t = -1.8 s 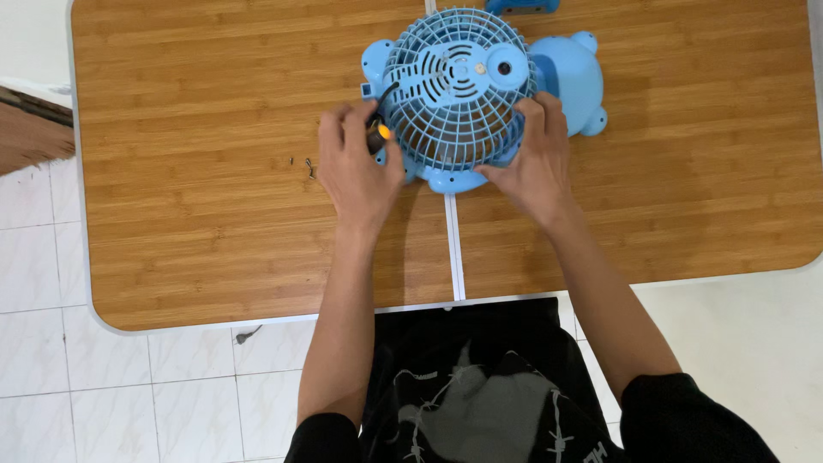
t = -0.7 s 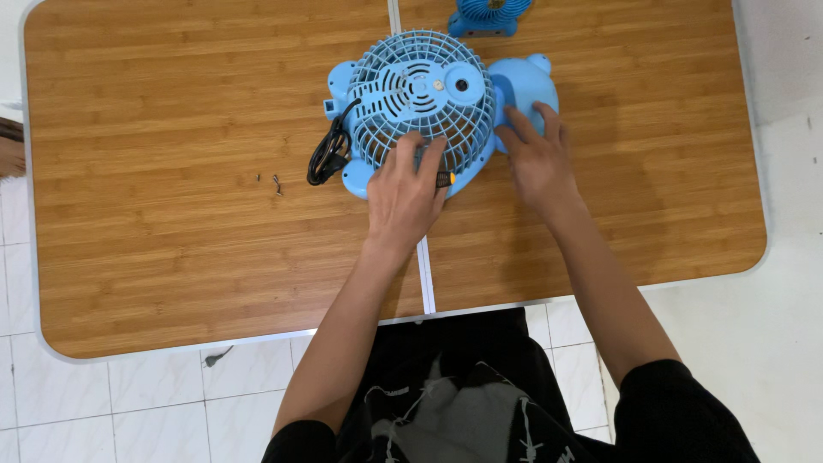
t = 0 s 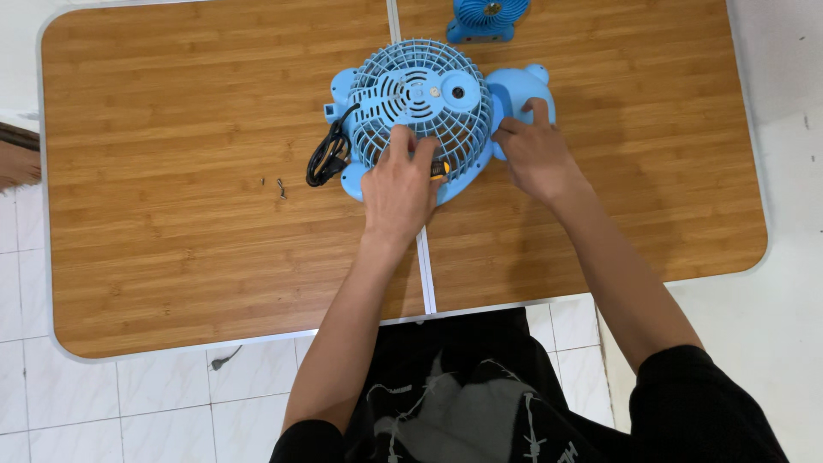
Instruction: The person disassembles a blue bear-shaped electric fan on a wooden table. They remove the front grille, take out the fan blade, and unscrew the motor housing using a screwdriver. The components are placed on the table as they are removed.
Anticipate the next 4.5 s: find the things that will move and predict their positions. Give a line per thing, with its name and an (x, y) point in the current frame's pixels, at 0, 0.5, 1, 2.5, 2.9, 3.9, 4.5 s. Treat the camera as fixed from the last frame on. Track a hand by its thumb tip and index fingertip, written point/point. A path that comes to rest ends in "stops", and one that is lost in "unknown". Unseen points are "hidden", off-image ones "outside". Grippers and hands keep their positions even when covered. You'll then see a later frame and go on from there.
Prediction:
orange and black screwdriver: (437, 170) (427, 168) (424, 171) (433, 184) (433, 186) (355, 206) (340, 208)
left hand: (444, 184)/(437, 145) (433, 185)/(424, 150) (432, 186)/(425, 148) (415, 179)/(425, 144) (419, 185)/(426, 142) (378, 200)/(338, 173) (363, 205)/(333, 179)
right hand: (516, 156)/(497, 142) (504, 179)/(491, 145) (501, 169)/(496, 130) (529, 163)/(553, 134) (532, 159)/(556, 131) (504, 160)/(526, 118) (368, 203)/(341, 183)

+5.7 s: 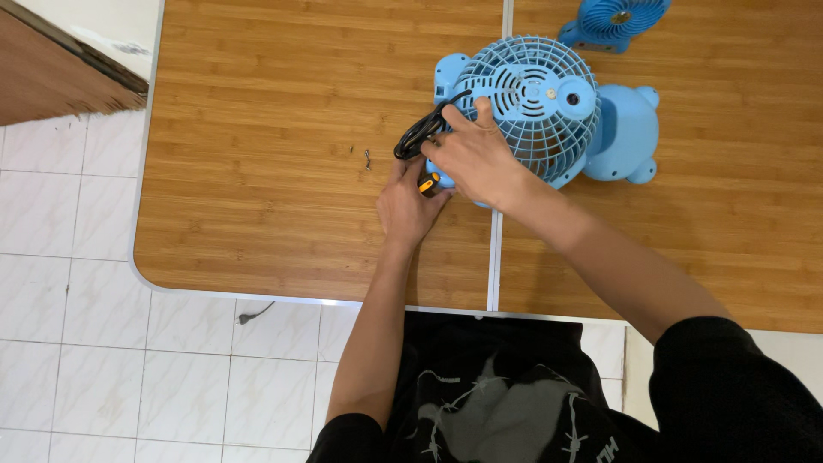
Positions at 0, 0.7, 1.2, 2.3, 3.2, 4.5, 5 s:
orange and black screwdriver: (427, 184) (428, 184) (432, 187) (413, 182) (390, 183) stops
left hand: (453, 190)/(429, 157) (454, 190)/(430, 157) (455, 190)/(428, 152) (424, 192)/(414, 171) (523, 208)/(525, 135) (525, 208)/(535, 136) (523, 208)/(536, 134)
right hand: (456, 180)/(437, 154) (465, 169)/(447, 150) (467, 177)/(449, 163) (459, 199)/(449, 186) (569, 191)/(571, 182) (594, 171)/(595, 168) (589, 171)/(584, 167)

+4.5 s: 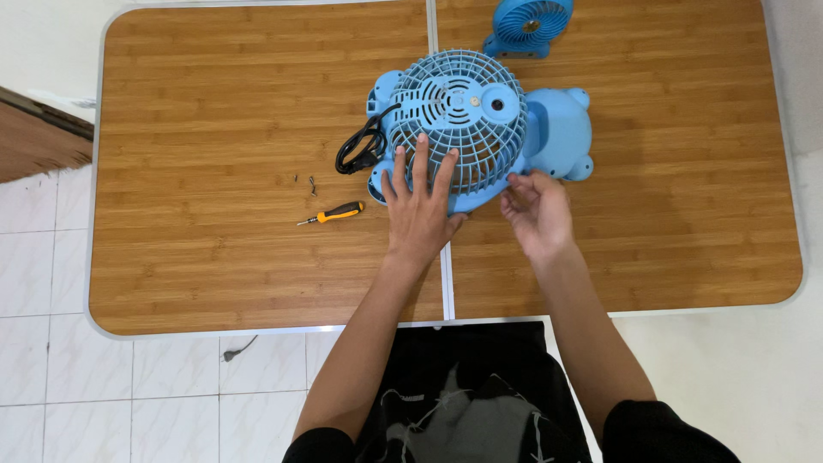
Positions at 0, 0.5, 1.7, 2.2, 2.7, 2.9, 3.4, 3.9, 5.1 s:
blue bear-shaped rear fan housing: (464, 126) (464, 124) (459, 127) (460, 126) (461, 126) (459, 124) (461, 126) (472, 115) (339, 81)
coiled black power cord: (360, 147) (360, 147) (360, 147) (360, 147) (360, 147) (360, 147) (360, 147) (356, 151) (274, 177)
left hand: (466, 221)/(457, 153) (464, 221)/(456, 151) (460, 221)/(456, 147) (461, 219)/(455, 153) (462, 219)/(455, 154) (462, 213)/(450, 152) (461, 202)/(450, 155) (469, 196)/(441, 155) (337, 160)/(323, 123)
right hand: (525, 178)/(527, 174) (524, 177)/(520, 174) (513, 191)/(513, 169) (525, 186)/(534, 169) (538, 179)/(540, 167) (523, 192)/(544, 176) (503, 201)/(505, 183) (515, 182)/(521, 160) (351, 129)/(363, 100)

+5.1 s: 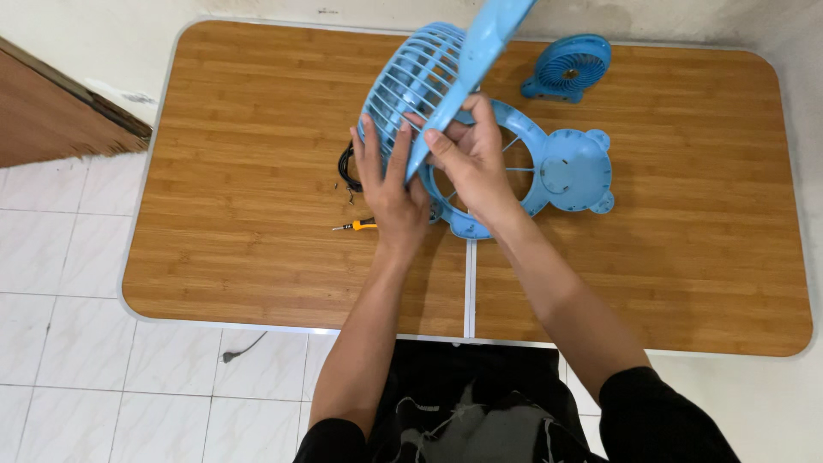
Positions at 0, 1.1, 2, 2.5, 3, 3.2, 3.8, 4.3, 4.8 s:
blue bear-shaped rear fan housing: (427, 90) (427, 99) (475, 130) (480, 138) (484, 140) (474, 136) (494, 126) (495, 130) (497, 121)
blue bear-shaped front grille: (502, 170) (520, 181) (616, 217) (624, 222) stops
translucent three-bladed fan propeller: hidden (433, 119) (472, 144) (480, 150) (484, 148) (477, 142) (493, 137) (495, 140) (497, 128)
coiled black power cord: (347, 167) hidden hidden hidden hidden hidden (404, 181) stops
left hand: (405, 160)/(407, 124) (389, 168)/(384, 127) (411, 161)/(399, 123) (420, 154)/(424, 128) (428, 137)/(394, 112) (478, 186)/(473, 143) (508, 217)/(509, 197) (508, 220)/(508, 202) (515, 196)/(524, 174)
right hand: (431, 132)/(444, 108) (446, 194)/(451, 175) (542, 219)/(556, 194) (547, 184)/(558, 169) (549, 183)/(557, 171) (570, 180)/(562, 177) (551, 213)/(555, 198) (555, 208)/(559, 203) (519, 196)/(520, 194)

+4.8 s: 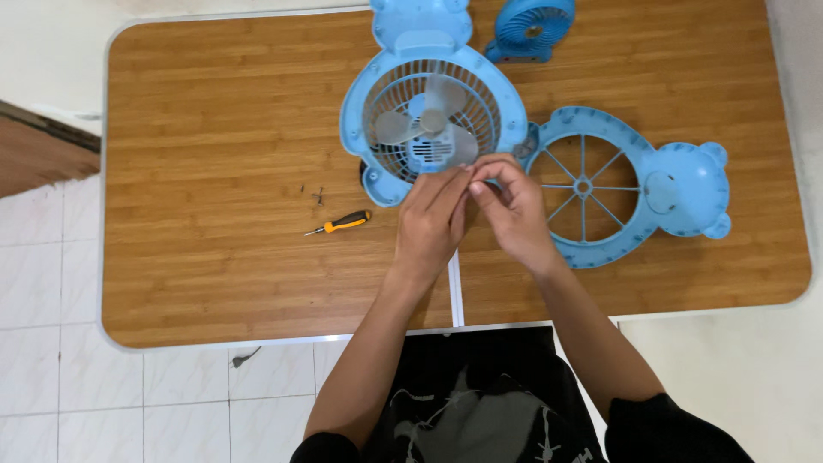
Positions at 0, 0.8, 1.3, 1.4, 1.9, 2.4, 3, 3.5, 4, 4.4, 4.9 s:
blue bear-shaped rear fan housing: (432, 113) (412, 131) (408, 132) (413, 129) (426, 119) (439, 113) (440, 126) (444, 142) stops
translucent three-bladed fan propeller: (433, 121) (412, 139) (409, 139) (413, 135) (426, 127) (438, 121) (439, 136) (446, 155) (444, 158) (444, 161) (446, 165)
coiled black power cord: (364, 181) (364, 181) (364, 181) (364, 181) (362, 175) (375, 198) (369, 199) hidden hidden hidden (370, 222)
small dark screw: (471, 180) (301, 220) (304, 215) (305, 213) stops
left hand: (466, 189)/(469, 166) (303, 219)/(301, 209) (293, 211)/(279, 198) (301, 205)/(286, 192) (379, 204)/(375, 183) (378, 227)/(374, 217) (363, 185)/(365, 174) (437, 181)/(434, 140) (443, 188)/(424, 162) (429, 185)/(424, 162) (437, 183)/(427, 167)
right hand: (474, 186)/(475, 184) (358, 213)/(354, 203) (377, 223)/(376, 192) (401, 226)/(403, 192) (434, 213)/(437, 200) (439, 200)/(449, 197) (451, 218)/(453, 212) (459, 246)/(465, 234) (452, 181)/(457, 147) (446, 183)/(462, 173) (454, 178)/(463, 173)

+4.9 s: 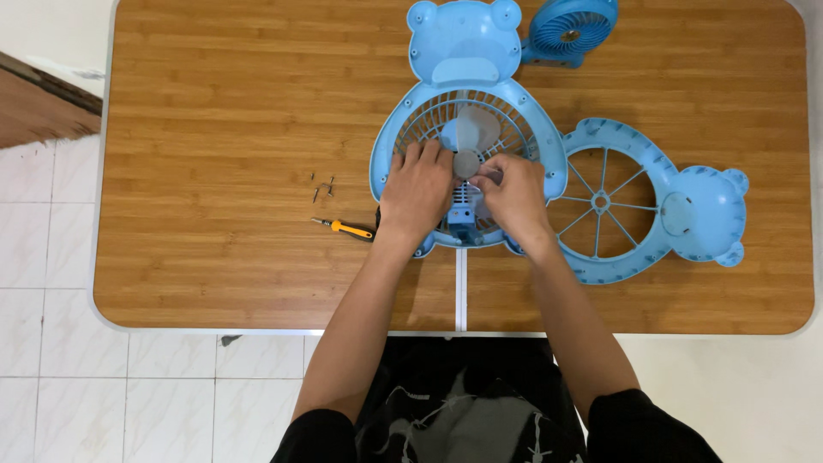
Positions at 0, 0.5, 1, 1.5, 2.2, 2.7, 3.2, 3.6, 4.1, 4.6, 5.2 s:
translucent three-bladed fan propeller: (465, 163) (467, 163) (466, 163) (466, 162) (468, 161) (470, 161) (467, 157) (466, 153) (432, 151) (315, 145) (264, 172)
left hand: (454, 181)/(445, 165) (455, 178)/(449, 163) (458, 179)/(449, 161) (458, 181)/(448, 159) (453, 175)/(454, 157) (447, 173)/(451, 160) (458, 172)/(450, 159) (463, 176)/(454, 148) (439, 171)/(430, 130) (327, 163)/(297, 125) (274, 179)/(249, 159)
right hand: (472, 178)/(481, 173) (472, 178)/(484, 176) (474, 175)/(486, 176) (475, 176)/(486, 177) (466, 185)/(485, 172) (473, 180)/(487, 164) (470, 172)/(491, 164) (480, 161)/(485, 155) (450, 153)/(453, 149) (327, 149)/(332, 143) (315, 202)/(288, 167)

